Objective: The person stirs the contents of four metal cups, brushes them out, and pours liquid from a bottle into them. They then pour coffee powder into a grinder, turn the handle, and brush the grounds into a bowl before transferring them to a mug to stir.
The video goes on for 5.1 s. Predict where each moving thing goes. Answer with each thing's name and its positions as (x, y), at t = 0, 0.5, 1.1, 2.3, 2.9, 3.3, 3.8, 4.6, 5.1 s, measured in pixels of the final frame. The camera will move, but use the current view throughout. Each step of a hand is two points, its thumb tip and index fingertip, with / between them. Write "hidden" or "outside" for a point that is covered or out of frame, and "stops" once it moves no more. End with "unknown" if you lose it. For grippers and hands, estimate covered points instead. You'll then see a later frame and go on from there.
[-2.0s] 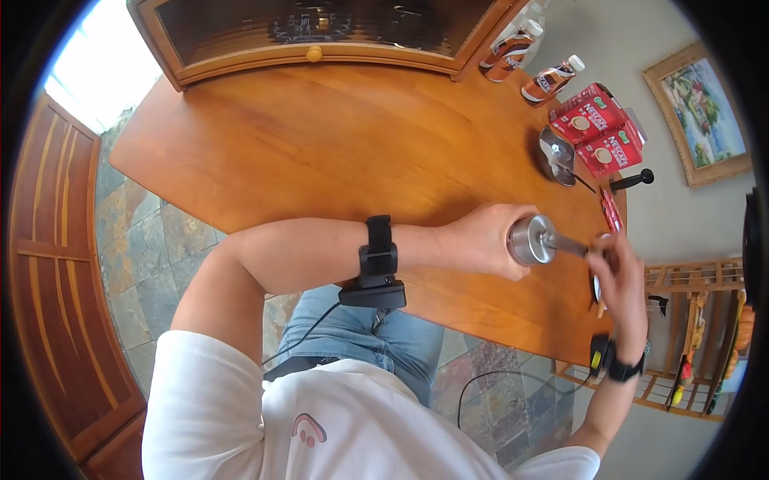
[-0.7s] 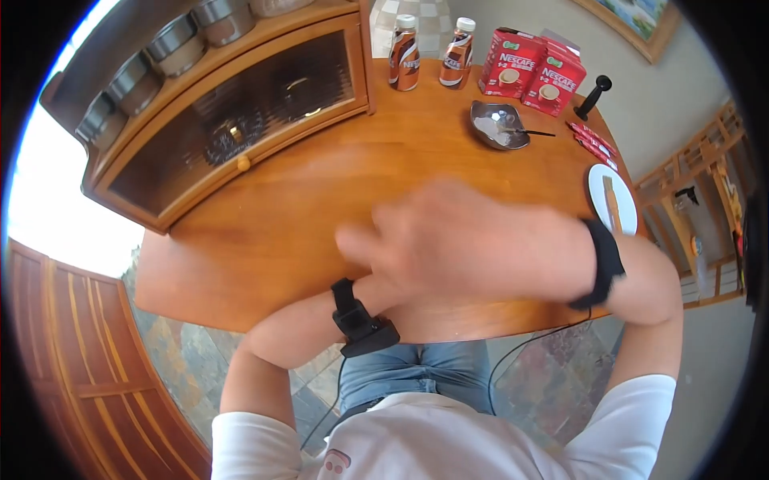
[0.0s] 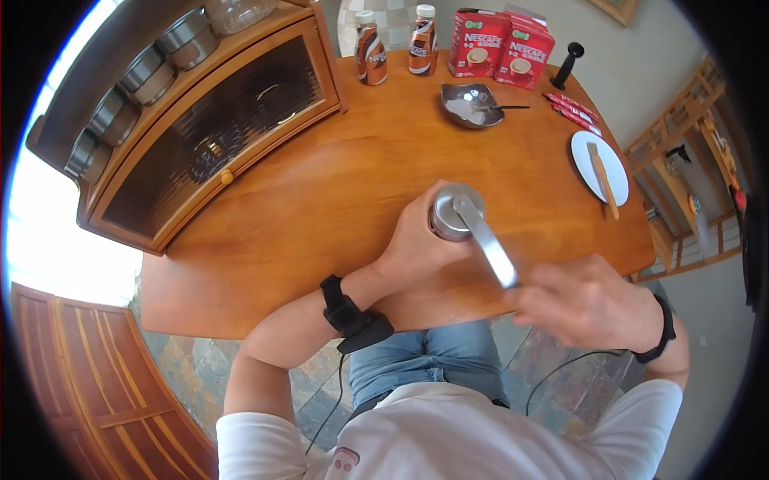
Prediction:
steel hand-crank coffee grinder: (455, 214) (456, 214) (458, 214) (454, 206) (455, 215) (459, 214) (476, 234) (472, 229) (436, 198)
left hand: (480, 241)/(468, 205) (478, 238)/(464, 204) (480, 241)/(465, 203) (462, 236)/(460, 209) (479, 239)/(464, 205) (483, 241)/(464, 211) (492, 259)/(484, 220) (490, 257)/(481, 217) (463, 220)/(445, 188)
right hand: (531, 315)/(532, 307) (389, 144)/(383, 123) (481, 334)/(478, 326) (387, 288)/(373, 273) (554, 228)/(561, 208) (439, 304)/(431, 296) (431, 157)/(426, 134) (419, 154)/(417, 132) (534, 213)/(542, 193)

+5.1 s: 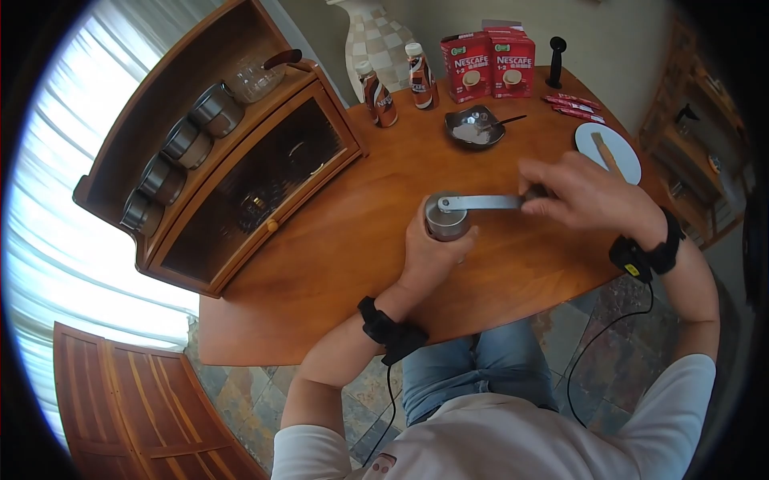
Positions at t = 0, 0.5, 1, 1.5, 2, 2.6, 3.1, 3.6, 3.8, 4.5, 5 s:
steel hand-crank coffee grinder: (446, 217) (459, 236) (460, 223) (471, 230) (480, 237) (458, 222) (455, 225) (470, 220) (471, 223) (472, 185) (459, 209)
left hand: (475, 232)/(456, 208) (461, 237)/(450, 221) (486, 240)/(468, 213) (476, 246)/(466, 225) (503, 255)/(489, 225) (487, 239)/(467, 213) (489, 247)/(466, 214) (484, 245)/(435, 174) (478, 238)/(439, 173) (481, 251)/(456, 206) (392, 186)/(374, 181)
right hand: (531, 212)/(534, 192) (377, 228)/(365, 208) (545, 221)/(547, 203) (380, 250)/(371, 234) (431, 172)/(428, 153) (543, 226)/(550, 209) (497, 224)/(486, 179) (466, 264)/(453, 187) (460, 249)/(462, 209) (449, 203)/(461, 176) (445, 235)/(446, 203)

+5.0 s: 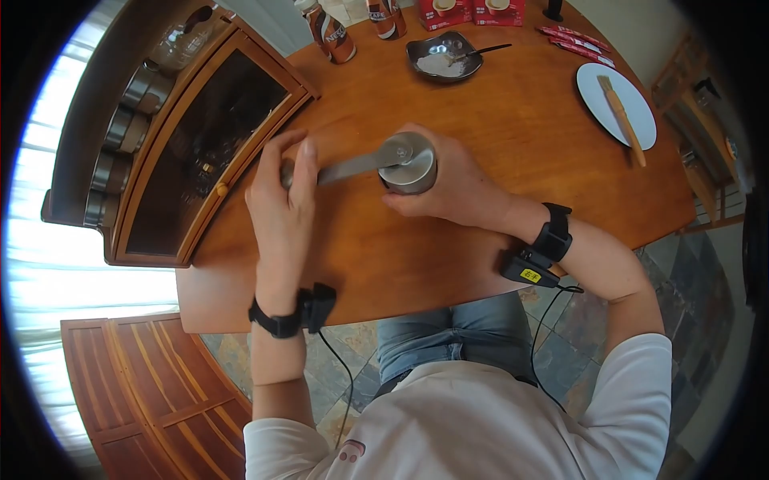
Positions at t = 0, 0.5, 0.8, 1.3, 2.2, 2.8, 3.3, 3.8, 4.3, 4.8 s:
left hand: (314, 143)/(298, 137) (491, 99)/(464, 77) (510, 247)/(515, 219) (325, 112)/(299, 129) (320, 197)/(289, 211) (541, 185)/(523, 151) (317, 160)/(288, 174) (531, 140)/(511, 119) (540, 204)/(511, 190) (488, 248)/(465, 250)
right hand: (387, 200)/(390, 157) (391, 197)/(393, 149) (387, 200)/(390, 157) (389, 195)/(391, 158) (390, 198)/(387, 161) (397, 197)/(396, 156) (392, 200)/(388, 158) (402, 196)/(403, 158) (399, 211)/(400, 172) (396, 194)/(397, 157)

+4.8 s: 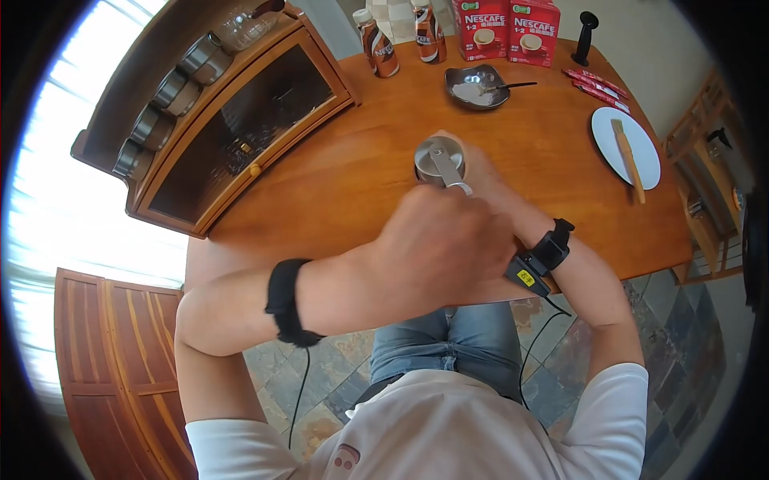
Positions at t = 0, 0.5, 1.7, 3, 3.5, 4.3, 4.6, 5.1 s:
steel hand-crank coffee grinder: (440, 163) (435, 165) (435, 176) (436, 177) (438, 171) (441, 179) (438, 169) (441, 179)
left hand: (493, 245)/(473, 243) (394, 106)/(362, 120) (424, 97)/(389, 104) (479, 99)/(442, 93) (486, 276)/(456, 258) (529, 128)/(494, 114) (529, 255)/(497, 235) (383, 132)/(352, 142)
right hand: (420, 194)/(425, 164) (420, 195)/(421, 164) (419, 206)/(419, 173) (418, 207)/(418, 173) (422, 204)/(422, 171) (420, 204)/(422, 170) (425, 203)/(426, 173) (421, 216)/(420, 183)

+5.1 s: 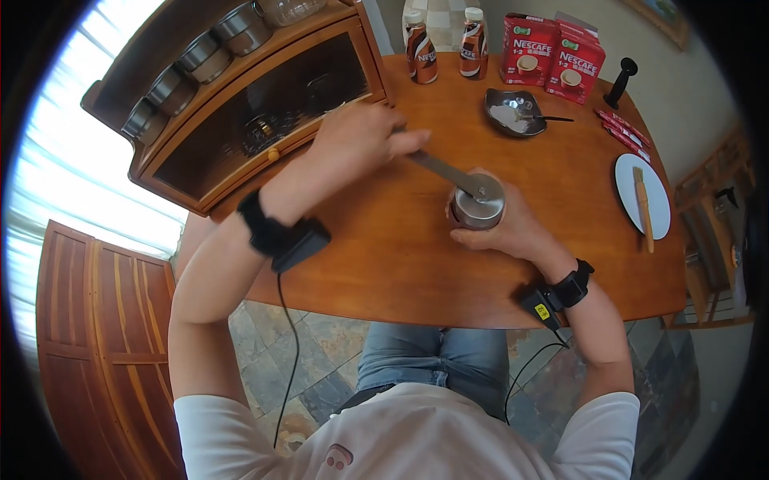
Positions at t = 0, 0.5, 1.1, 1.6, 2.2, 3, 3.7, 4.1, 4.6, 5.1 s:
steel hand-crank coffee grinder: (478, 203) (483, 188) (476, 198) (473, 198) (470, 199) (478, 197) (477, 200) (479, 190) (474, 199) (477, 200)
left hand: (429, 144)/(391, 147) (575, 244)/(563, 218) (409, 157)/(373, 161) (578, 212)/(561, 187) (399, 187)/(361, 191) (552, 280)/(532, 270) (487, 121)/(447, 117) (561, 256)/(558, 234) (402, 194)/(363, 196) (542, 142)/(514, 124)
right hand: (453, 237)/(456, 202) (467, 221)/(473, 192) (452, 231)/(455, 195) (467, 225)/(467, 197) (451, 231)/(454, 196) (461, 223)/(465, 192) (452, 235)/(455, 200) (458, 229)/(463, 196) (453, 231)/(456, 195) (451, 233)/(455, 195)

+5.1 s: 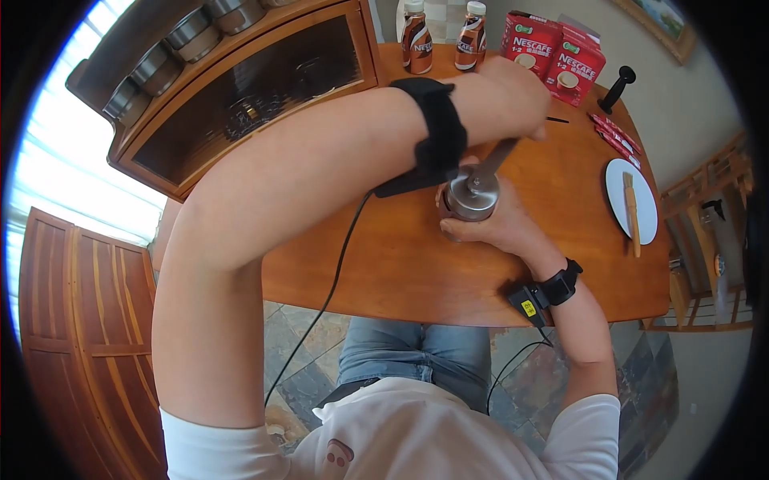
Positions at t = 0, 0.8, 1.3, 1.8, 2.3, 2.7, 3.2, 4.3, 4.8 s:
steel hand-crank coffee grinder: (470, 196) (463, 191) (471, 192) (472, 186) (467, 192) (487, 180) (483, 183) (463, 201) hidden
left hand: (540, 141)/(512, 121) (391, 177)/(350, 178) (533, 137)/(501, 112) (523, 294)/(507, 276) (432, 124)/(382, 124) (473, 108)/(414, 101) (439, 114)/(391, 121) (414, 141)/(372, 148) (574, 244)/(571, 219)
right hand: (443, 228)/(447, 190) (441, 222)/(445, 187) (443, 223)/(447, 182) (447, 216)/(457, 184) (446, 225)/(450, 191) (460, 210)/(469, 175) (458, 213)/(464, 179) (445, 233)/(446, 199) (450, 234)/(453, 205)

